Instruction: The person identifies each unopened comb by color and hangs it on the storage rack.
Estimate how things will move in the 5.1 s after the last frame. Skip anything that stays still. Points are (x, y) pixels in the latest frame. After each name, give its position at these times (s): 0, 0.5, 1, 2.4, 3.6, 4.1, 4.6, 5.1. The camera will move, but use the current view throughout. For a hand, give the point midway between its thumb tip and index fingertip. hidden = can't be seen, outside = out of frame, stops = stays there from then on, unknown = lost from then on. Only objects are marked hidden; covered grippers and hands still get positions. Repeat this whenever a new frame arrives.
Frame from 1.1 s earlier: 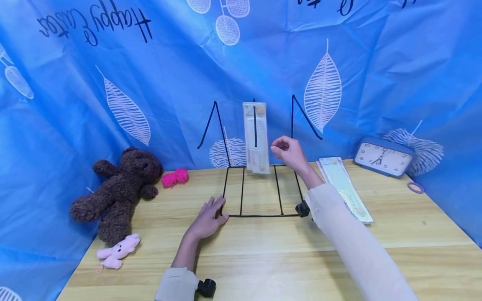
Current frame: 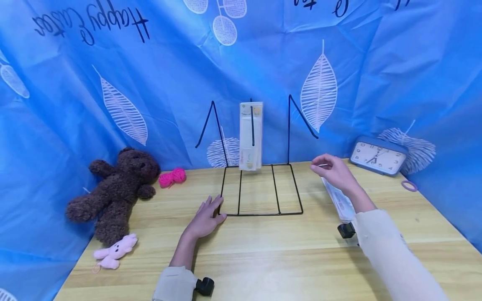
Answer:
packaged pale green comb: (340, 192) (340, 192) (340, 192) (344, 186) (326, 169) (313, 165) (306, 162) (298, 160)
right hand: (314, 165) (332, 166) (344, 171) (351, 179) (334, 162) (323, 158) (315, 156) (311, 155)

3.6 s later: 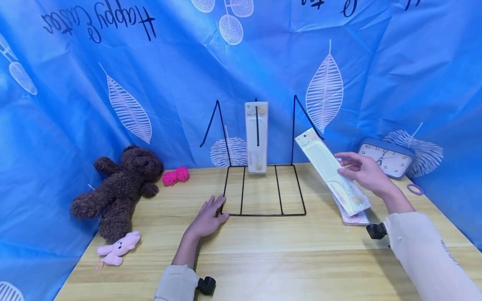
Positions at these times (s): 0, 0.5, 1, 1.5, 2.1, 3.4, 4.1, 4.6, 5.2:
packaged pale green comb: (332, 171) (320, 166) (312, 163) (305, 160) (310, 155) (299, 165) (300, 155) (293, 145) (289, 140)
right hand: (339, 164) (328, 159) (320, 157) (316, 156) (323, 152) (311, 160) (305, 148) (300, 140) (296, 134)

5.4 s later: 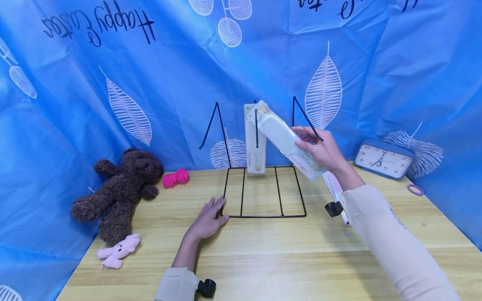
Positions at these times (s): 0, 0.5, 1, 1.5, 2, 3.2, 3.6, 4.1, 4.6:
packaged pale green comb: (285, 140) (285, 137) (285, 137) (257, 142) stops
right hand: (294, 134) (293, 132) (290, 134) (289, 142) (305, 152) (341, 171) (346, 174) (347, 180) (352, 181)

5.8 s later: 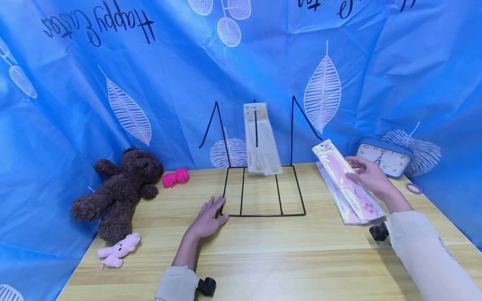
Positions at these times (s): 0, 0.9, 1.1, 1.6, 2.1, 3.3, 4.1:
packaged pink comb: (348, 181) (351, 166) (354, 162) (359, 149) (356, 156) (350, 162) (330, 153)
right hand: (348, 167) (354, 154) (358, 150) (368, 140) (367, 153) (358, 155) (339, 145)

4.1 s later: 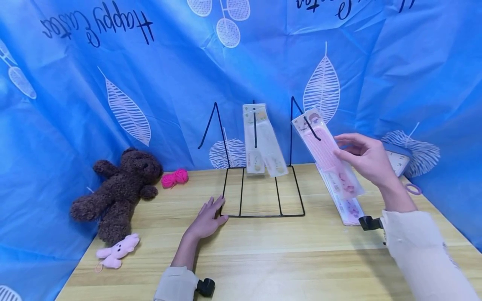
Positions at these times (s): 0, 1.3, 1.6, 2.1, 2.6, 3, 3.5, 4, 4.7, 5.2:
packaged pink comb: (328, 154) (300, 141) (299, 138) (299, 136) (291, 132) stops
packaged pink comb: (346, 203) (346, 203) (346, 203) (346, 203) (346, 203) (346, 203) (346, 203) (346, 203) (346, 192) (348, 187)
right hand: (338, 146) (318, 132) (315, 130) (312, 130) (317, 133) (323, 155) (339, 170) (346, 177) (347, 183) (352, 177)

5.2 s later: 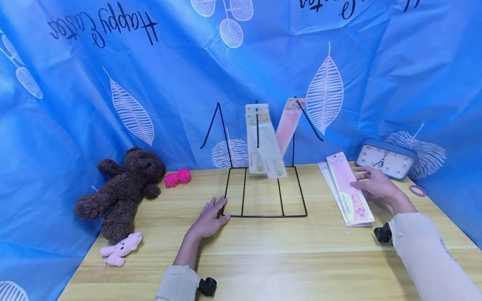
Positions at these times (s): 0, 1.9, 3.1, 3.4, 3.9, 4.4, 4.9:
packaged pink comb: (349, 187) (351, 141) (344, 169) (338, 169) (326, 168) (320, 166) (315, 161)
right hand: (356, 177) (369, 138) (360, 168) (353, 170) (340, 172) (336, 168) (330, 161)

